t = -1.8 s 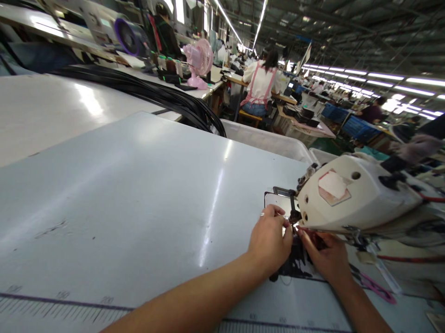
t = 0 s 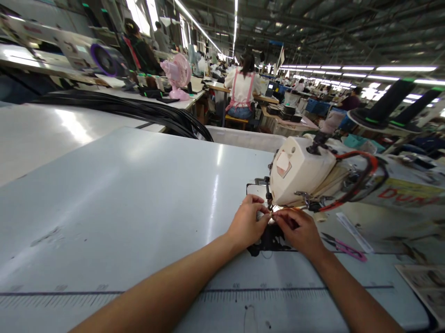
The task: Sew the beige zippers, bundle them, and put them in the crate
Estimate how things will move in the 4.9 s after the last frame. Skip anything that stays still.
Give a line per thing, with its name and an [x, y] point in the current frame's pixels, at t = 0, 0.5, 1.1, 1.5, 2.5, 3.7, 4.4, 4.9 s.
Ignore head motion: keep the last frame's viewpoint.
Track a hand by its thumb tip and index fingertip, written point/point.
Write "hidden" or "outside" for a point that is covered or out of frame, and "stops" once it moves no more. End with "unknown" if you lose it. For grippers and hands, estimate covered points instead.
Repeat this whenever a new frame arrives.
black sewing thread: [272, 215] [272, 214] [274, 212] [276, 211] [275, 211] [286, 218] [309, 229] [330, 248]
left hand: [269, 215]/[271, 217] [269, 213]/[271, 218] [267, 211]/[269, 216] [266, 212]/[269, 216] [265, 211]/[268, 215] [279, 207]/[277, 212] [306, 218]/[285, 213] [318, 220]/[290, 214]
right hand: [278, 218]/[275, 216] [279, 218]/[277, 216] [278, 215]/[278, 212] [285, 213]/[278, 212] [280, 213]/[278, 213] [364, 249]/[355, 250] [435, 277]/[426, 280] outside

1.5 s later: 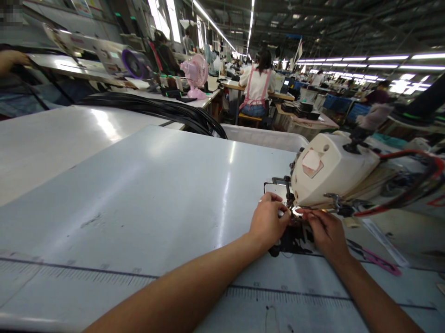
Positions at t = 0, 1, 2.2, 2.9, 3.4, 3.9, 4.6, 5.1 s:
black sewing thread: [296, 212] [294, 211] [308, 219] [335, 233] [359, 256] [380, 272] hidden hidden
left hand: [289, 212]/[291, 216] [288, 210]/[290, 215] [304, 207]/[300, 212] [338, 221]/[311, 215] [352, 225]/[316, 215] [338, 218]/[323, 227] outside outside
right hand: [309, 215]/[300, 213] [303, 213]/[299, 214] [413, 261]/[400, 262] outside outside outside outside outside

